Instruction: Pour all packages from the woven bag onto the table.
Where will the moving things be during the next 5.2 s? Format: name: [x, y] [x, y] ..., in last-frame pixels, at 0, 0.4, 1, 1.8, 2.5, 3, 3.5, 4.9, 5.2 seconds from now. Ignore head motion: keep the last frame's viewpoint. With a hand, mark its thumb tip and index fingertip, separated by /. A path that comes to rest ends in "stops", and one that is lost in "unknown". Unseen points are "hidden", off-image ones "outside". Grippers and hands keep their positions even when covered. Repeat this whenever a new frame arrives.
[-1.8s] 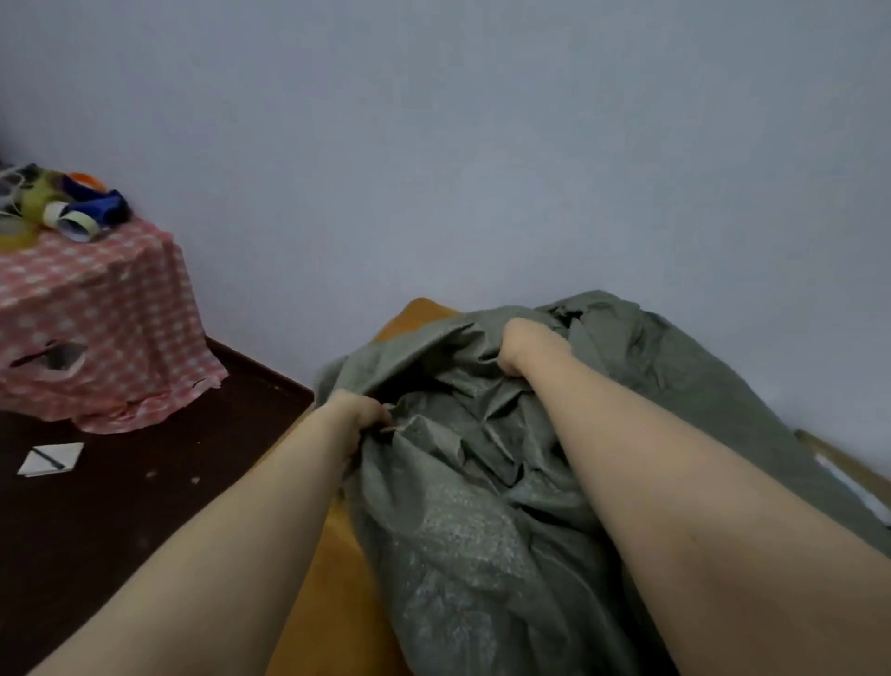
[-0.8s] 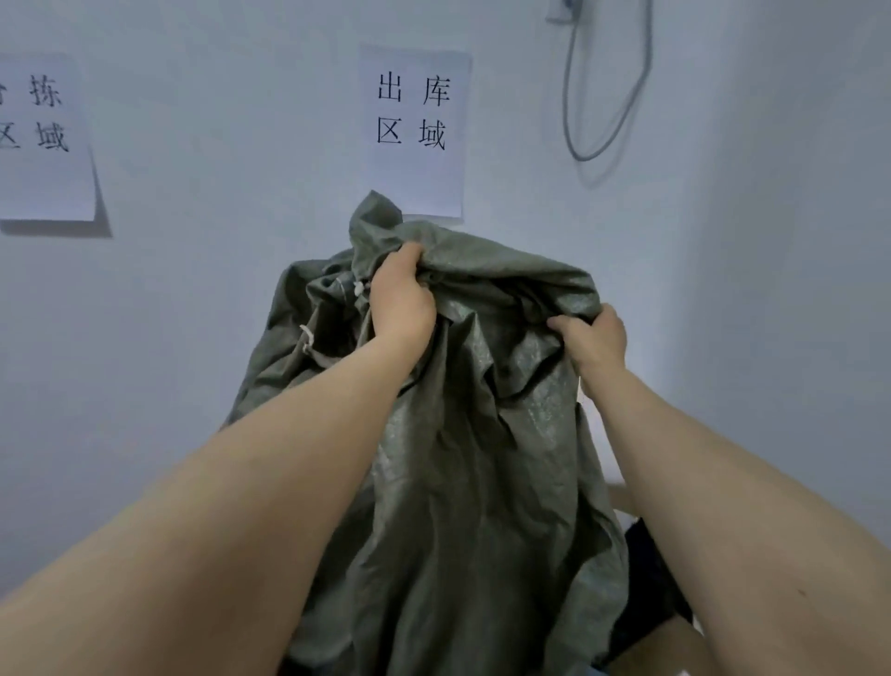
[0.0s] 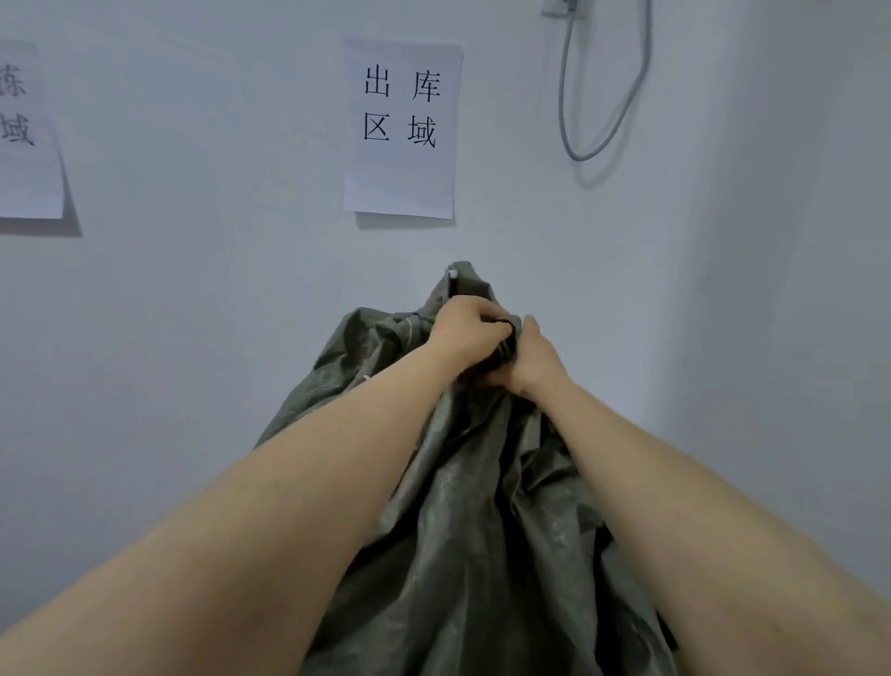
green woven bag: [466, 495] [465, 468] [475, 435] [518, 338] [470, 421] [442, 420] [457, 459] [469, 458] [475, 474]
left hand: [500, 323]/[507, 318] [416, 427]/[342, 321] [394, 299]/[400, 302] [421, 209]/[427, 197] [483, 250]/[499, 269] [388, 239]/[378, 231] [475, 315]/[472, 298] [528, 330]/[499, 306] [518, 341]/[506, 322]
right hand: [475, 365]/[509, 323] [560, 329]/[554, 315] [587, 331]/[592, 331] [666, 212]/[661, 214] [528, 292]/[531, 242] [521, 243]/[513, 219] [489, 290]/[467, 197] [559, 273]/[600, 232] [509, 409]/[522, 267]

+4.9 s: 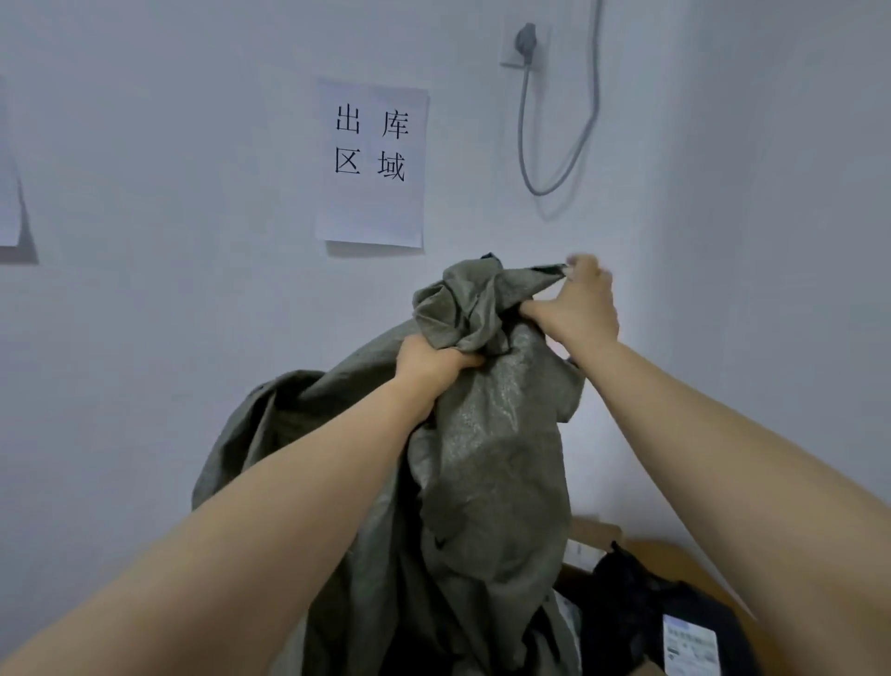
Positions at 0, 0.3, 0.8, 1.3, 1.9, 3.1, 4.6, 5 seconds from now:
green woven bag: [439, 481] [444, 497] [416, 416] [351, 489] [397, 533] [397, 472] [431, 390] [431, 438]
left hand: [492, 355]/[465, 332] [483, 366]/[473, 348] [500, 415]/[400, 337] [456, 410]/[354, 317] [425, 419]/[419, 404] [379, 422]/[347, 365] [441, 527]/[455, 400] [373, 422]/[441, 373]
right hand: [520, 301]/[557, 264] [476, 432]/[487, 296] [531, 286]/[563, 276] [530, 369]/[518, 368] [475, 389]/[496, 373] [508, 406]/[501, 412] [491, 409]/[509, 407] [492, 425]/[518, 417]

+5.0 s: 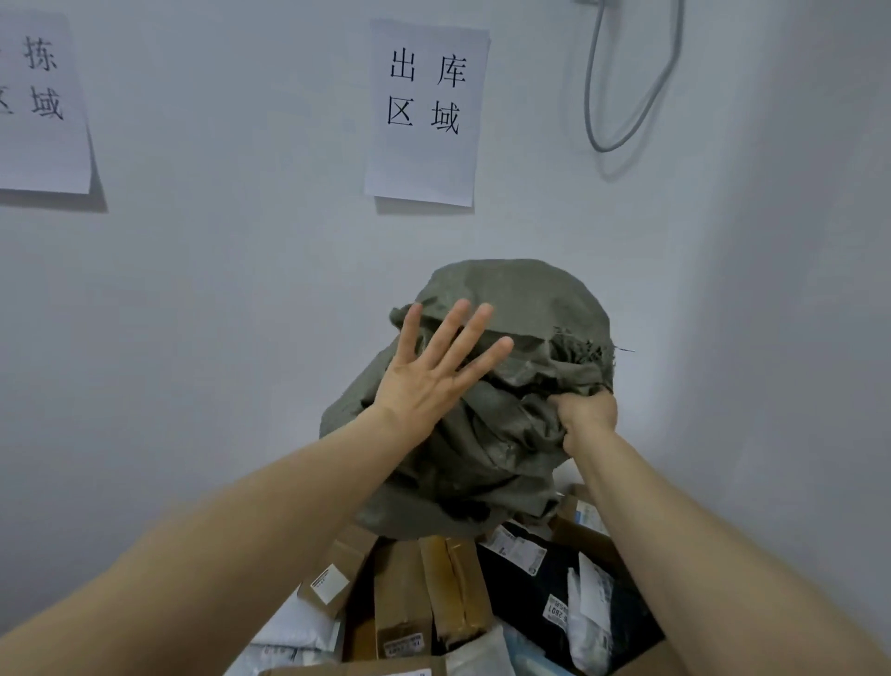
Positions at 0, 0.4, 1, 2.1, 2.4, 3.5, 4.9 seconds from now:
green woven bag: [480, 397] [478, 382] [480, 429] [529, 412] [497, 443] [181, 437] [230, 477]
left hand: [425, 377]/[501, 330] [448, 411]/[435, 295] [477, 434]/[480, 372] [491, 506]/[472, 362] [383, 413]/[428, 332] [177, 445]/[196, 420] [232, 474]/[232, 455]
right hand: [542, 389]/[568, 383] [562, 393]/[567, 362] [562, 363]/[540, 391] [543, 406]/[560, 386] [546, 440]/[541, 416] [271, 443]/[268, 417] [233, 504]/[266, 450]

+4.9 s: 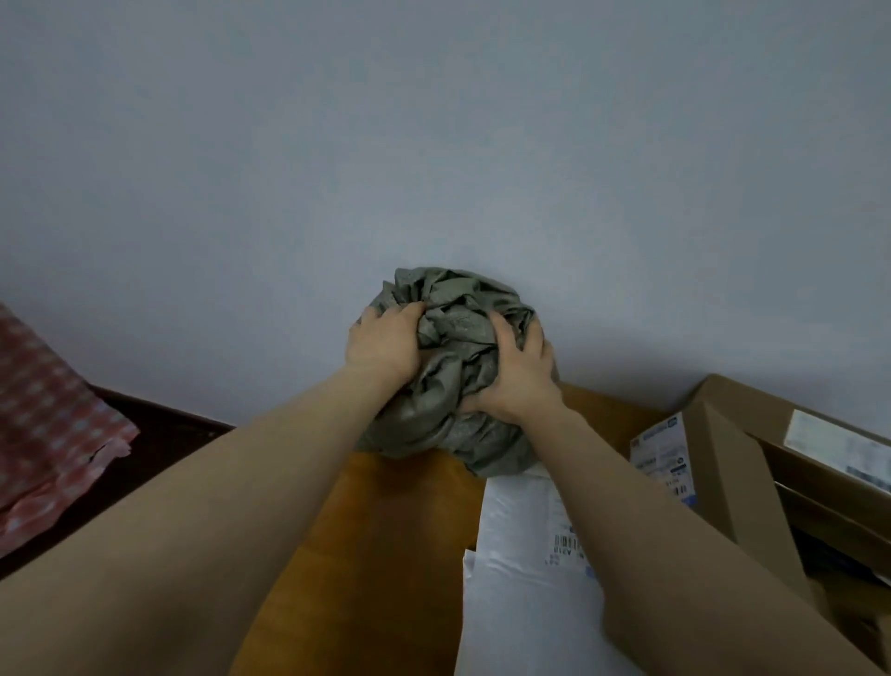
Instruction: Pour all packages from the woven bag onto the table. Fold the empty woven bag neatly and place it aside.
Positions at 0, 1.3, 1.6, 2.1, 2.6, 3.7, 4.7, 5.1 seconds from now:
long cardboard box with blue-marked label: [717, 488] [717, 488] [717, 488] [717, 488] [717, 488] [672, 523] outside outside
left hand: [435, 339]/[424, 296] [451, 443]/[475, 315] [453, 446]/[460, 324] [456, 444]/[457, 321] [489, 464]/[477, 329] [594, 551]/[558, 451] outside outside
right hand: [447, 402]/[490, 304] [453, 431]/[488, 327] [452, 434]/[484, 330] [456, 426]/[491, 340] [493, 464]/[520, 380] [688, 569]/[734, 485] outside outside

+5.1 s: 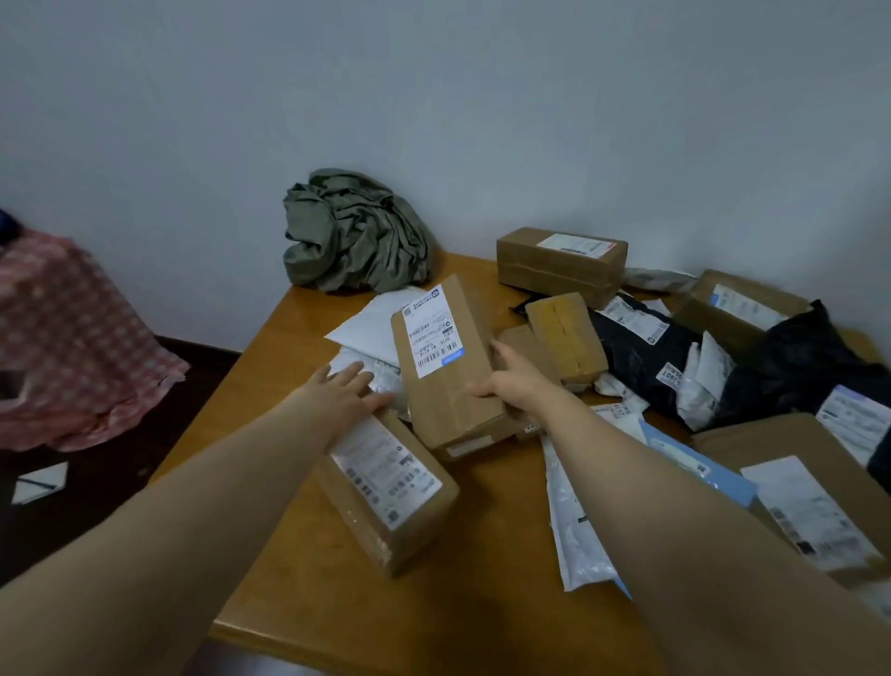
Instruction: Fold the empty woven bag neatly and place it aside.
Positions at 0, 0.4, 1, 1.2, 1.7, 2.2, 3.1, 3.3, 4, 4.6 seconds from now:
long cardboard box with blue-marked label: [448, 365] [445, 432] [385, 399] stops
cardboard box with large white label: [383, 481] [282, 449] stops
small narrow cardboard box: [523, 355] [517, 378] [533, 397] [526, 386] stops
small cardboard box with blue-marked label: [738, 312] [738, 312] [738, 312] [738, 312] [758, 306] [817, 324] [817, 324] [817, 324] [853, 353] [885, 316]
large black plastic parcel: [807, 383] [807, 383] [807, 383] [807, 383] [807, 383] [807, 383] [807, 383] [807, 383] [807, 383] [814, 430]
long black plastic mailer: [640, 346] [640, 346] [640, 346] [640, 346] [619, 313] [606, 331] [602, 356] [597, 354] [605, 348] [605, 348]
small white plastic packet: [703, 379] [703, 379] [683, 405] [680, 408] [680, 408] [691, 404] [724, 416] stops
flat white envelope mailer: hidden hidden [646, 295] [646, 295] [646, 295] [646, 295] [631, 309] [635, 301] [635, 311] [635, 311]
left hand: [331, 447]/[395, 383] [412, 370]/[416, 319] [598, 312]/[560, 346] [605, 278]/[580, 267] [654, 288]/[613, 282] [675, 360]/[656, 343] [623, 353]/[626, 315] [644, 335]/[623, 310] [840, 351]/[835, 327] [810, 315]/[772, 299]
right hand: [466, 388]/[487, 341] [532, 382]/[532, 347] [698, 313]/[694, 340] [646, 258]/[656, 255] [687, 307]/[681, 276] [689, 358]/[683, 342] [667, 329]/[679, 324] [697, 316]/[688, 309] [878, 369]/outside outside

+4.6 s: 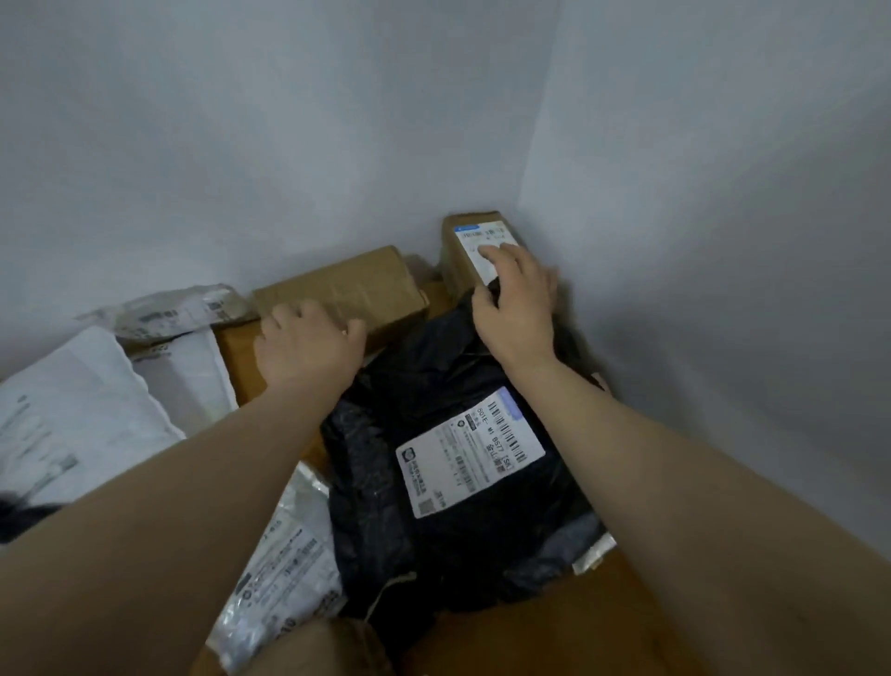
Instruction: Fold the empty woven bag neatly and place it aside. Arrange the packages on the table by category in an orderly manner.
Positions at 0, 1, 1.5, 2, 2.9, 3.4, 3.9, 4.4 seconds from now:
large flat cardboard box: [320, 652] outside outside outside [435, 640] [435, 640] [435, 640] hidden
small cardboard box with blue-marked label: [483, 254] [500, 263] [500, 263] [500, 263] [500, 263] hidden hidden hidden
small cardboard box with side label: [341, 297] [360, 290] [360, 290] [360, 290] [360, 290] [360, 290] [360, 290] hidden
large black plastic parcel: [459, 453] [594, 538] [593, 496] [593, 496] [593, 496] hidden hidden hidden
left hand: [351, 315]/[305, 305] outside/[260, 658] outside outside unknown
right hand: [480, 280]/[487, 240] outside outside outside outside unknown

